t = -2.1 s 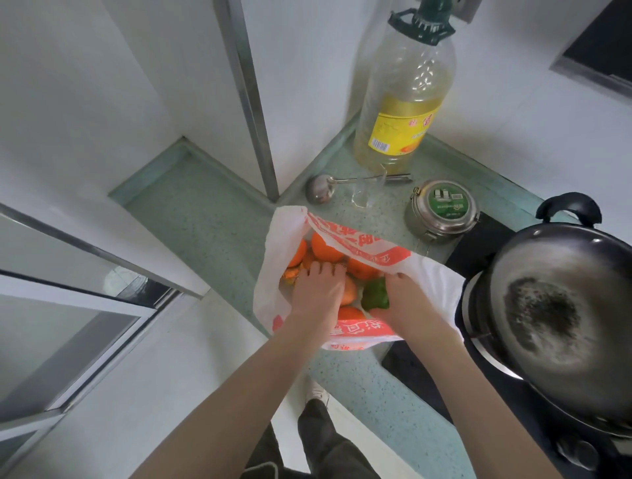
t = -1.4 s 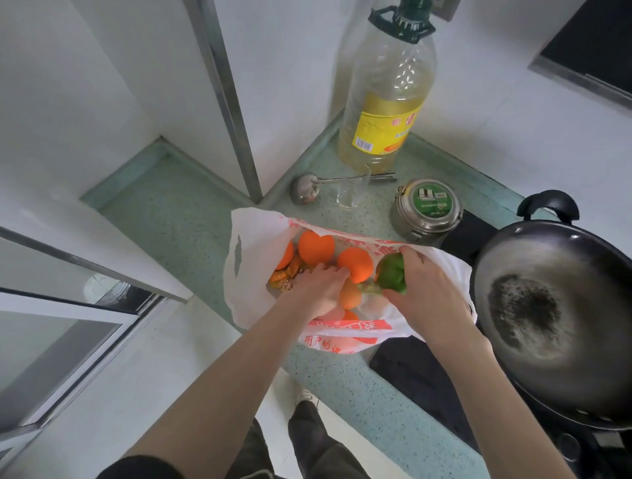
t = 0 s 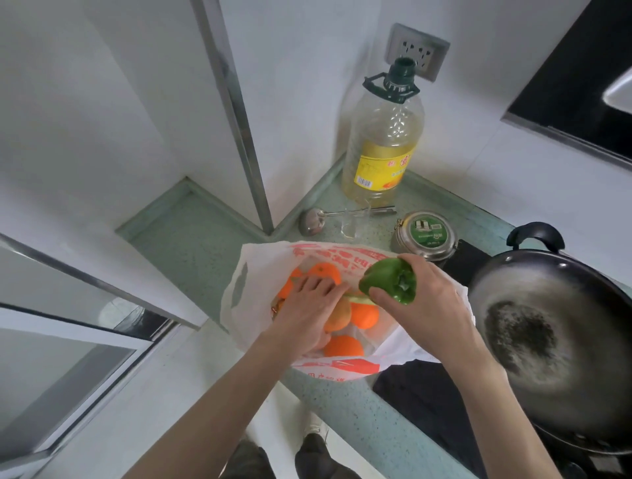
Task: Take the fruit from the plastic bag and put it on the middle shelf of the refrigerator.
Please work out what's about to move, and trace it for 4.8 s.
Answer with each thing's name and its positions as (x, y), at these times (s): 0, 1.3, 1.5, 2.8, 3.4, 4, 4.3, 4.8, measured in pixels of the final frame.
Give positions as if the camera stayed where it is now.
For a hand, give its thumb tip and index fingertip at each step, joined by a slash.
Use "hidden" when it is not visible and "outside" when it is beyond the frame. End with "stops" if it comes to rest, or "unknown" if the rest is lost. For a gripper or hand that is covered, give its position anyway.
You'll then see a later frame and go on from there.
green bell pepper: (389, 281) (417, 359) outside hidden hidden hidden hidden hidden
yellow potato: (336, 314) (294, 415) outside hidden hidden hidden hidden hidden
long green bean pod: (357, 297) (262, 335) outside hidden hidden hidden hidden hidden
left hand: (330, 330)/(348, 282) (358, 433)/(275, 333) outside unknown
right hand: (373, 291)/(397, 258) (386, 383)/(407, 311) outside/(438, 416) unknown

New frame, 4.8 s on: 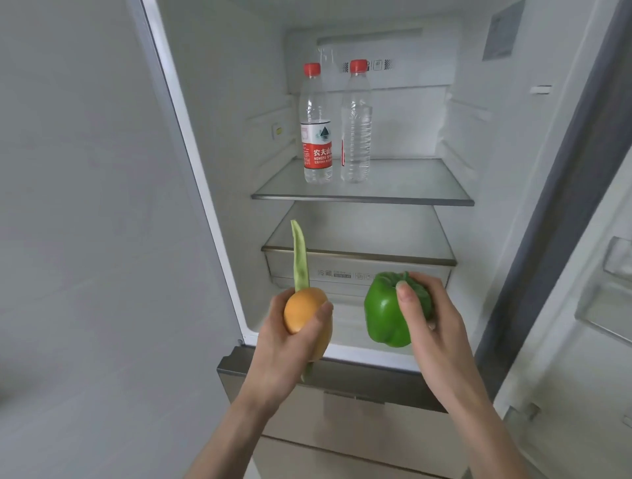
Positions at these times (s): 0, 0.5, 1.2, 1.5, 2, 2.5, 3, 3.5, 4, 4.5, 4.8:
green bell pepper: (395, 309) (366, 261) (362, 227) (363, 224) (366, 222) stops
yellow potato: (308, 320) (303, 254) (319, 227) (325, 224) (323, 224) (332, 219) (327, 219) stops
long green bean pod: (301, 272) (303, 230) (315, 213) (319, 211) (316, 211) (312, 220) (308, 228) stops
left hand: (328, 300)/(307, 291) (322, 256)/(294, 243) (335, 229)/(309, 222) (343, 227)/(314, 216) (333, 236)/(313, 224) (343, 231)/(321, 210) (332, 228)/(314, 223) (337, 239)/(315, 222) (321, 245)/(300, 232) (319, 269)/(306, 248) (327, 311)/(313, 282)
right hand: (404, 284)/(399, 279) (372, 235)/(371, 237) (355, 219)/(366, 209) (349, 224)/(364, 209) (353, 224)/(372, 206) (359, 219)/(378, 205) (358, 222)/(376, 203) (360, 229)/(391, 206) (356, 253)/(384, 235) (354, 273)/(380, 249) (359, 313)/(392, 284)

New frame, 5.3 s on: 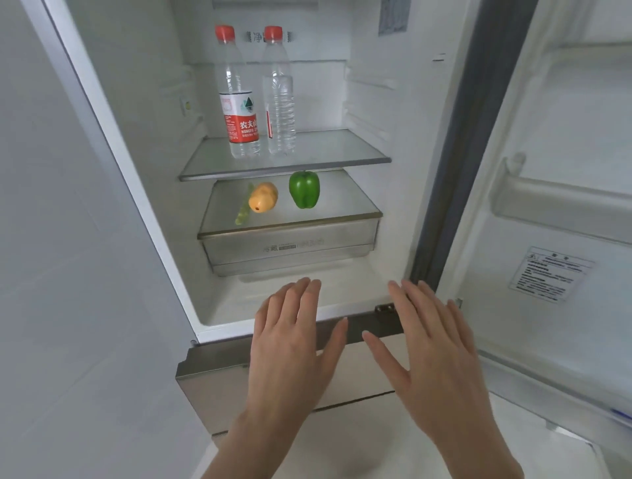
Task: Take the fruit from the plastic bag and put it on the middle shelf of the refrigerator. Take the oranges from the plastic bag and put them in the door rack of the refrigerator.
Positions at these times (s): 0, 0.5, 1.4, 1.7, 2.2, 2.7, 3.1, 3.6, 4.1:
left hand: (338, 320)/(314, 288) (461, 441)/(436, 377) unknown
right hand: (372, 328)/(395, 290) outside/(594, 435) unknown

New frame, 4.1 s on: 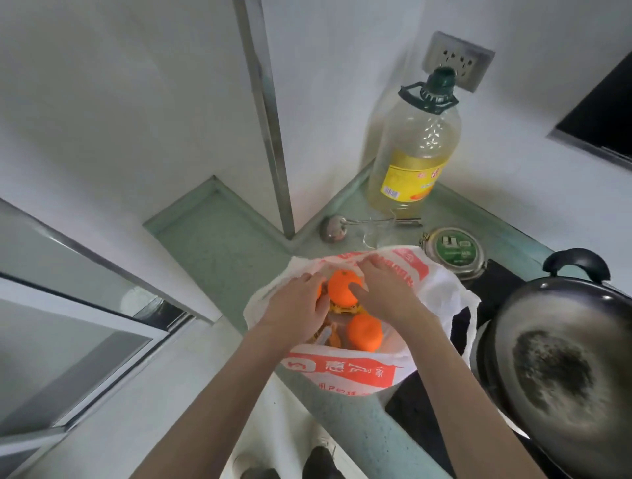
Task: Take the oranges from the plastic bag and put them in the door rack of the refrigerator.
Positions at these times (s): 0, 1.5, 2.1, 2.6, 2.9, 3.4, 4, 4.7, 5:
orange: (316, 290) (323, 288) (322, 305) (230, 396) outside hidden hidden hidden hidden
orange: (345, 288) (353, 287) (385, 293) (324, 351) outside hidden hidden hidden hidden
left hand: (328, 292)/(326, 278) (323, 298)/(320, 262) (348, 330)/(309, 270) (279, 439)/(203, 369) outside unknown
right hand: (351, 282)/(358, 257) (344, 305)/(358, 265) (362, 317)/(393, 262) (288, 397)/(325, 304) outside unknown

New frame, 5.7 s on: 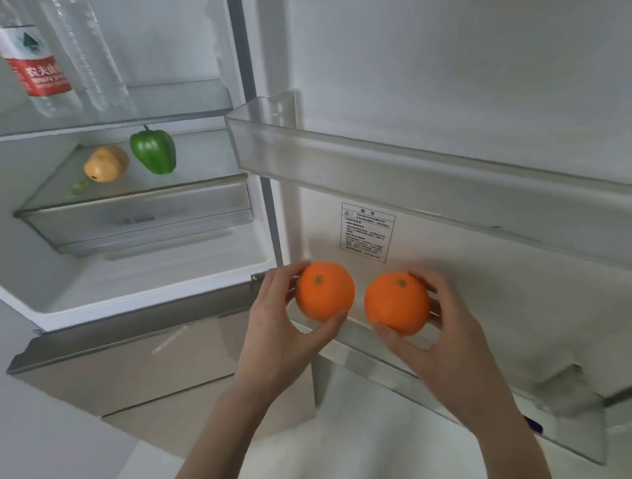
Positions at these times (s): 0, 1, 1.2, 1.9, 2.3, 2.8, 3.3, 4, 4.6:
orange: (325, 291) (342, 309) (342, 307) (333, 305) (333, 305) hidden hidden hidden hidden
orange: (397, 303) (384, 325) (382, 332) (384, 335) (384, 335) hidden hidden hidden hidden
left hand: (345, 319)/(315, 266) (348, 328)/(341, 283) (350, 324)/(339, 274) (380, 346)/(384, 306) outside outside outside outside outside
right hand: (374, 336)/(405, 280) (362, 343)/(385, 295) (361, 332)/(393, 284) (435, 381)/(473, 348) outside unknown

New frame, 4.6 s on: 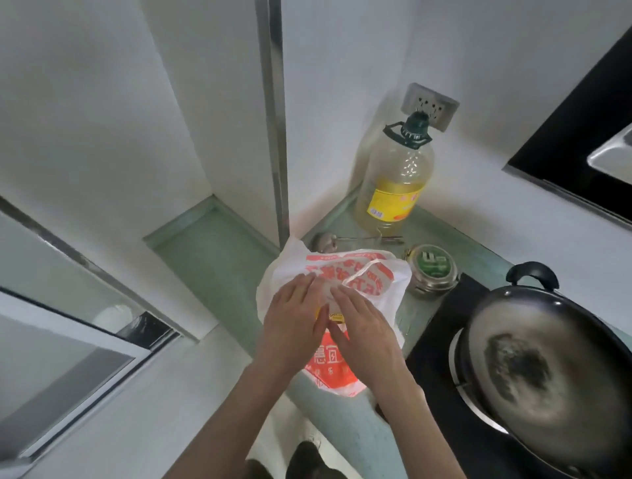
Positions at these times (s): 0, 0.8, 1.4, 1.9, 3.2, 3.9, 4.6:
orange: hidden hidden (348, 370) (357, 375) (321, 352) outside hidden
orange: hidden (355, 335) (355, 335) (359, 332) (361, 339) (388, 449) outside
left hand: (324, 303)/(320, 282) (313, 330)/(316, 285) (339, 368)/(341, 331) (363, 391)/(357, 346) (339, 361)/(308, 326) outside/(260, 460) unknown
right hand: (329, 318)/(333, 285) (356, 346)/(360, 306) (358, 355)/(369, 309) (373, 336)/(361, 309) (343, 355)/(364, 311) outside/(410, 418) unknown

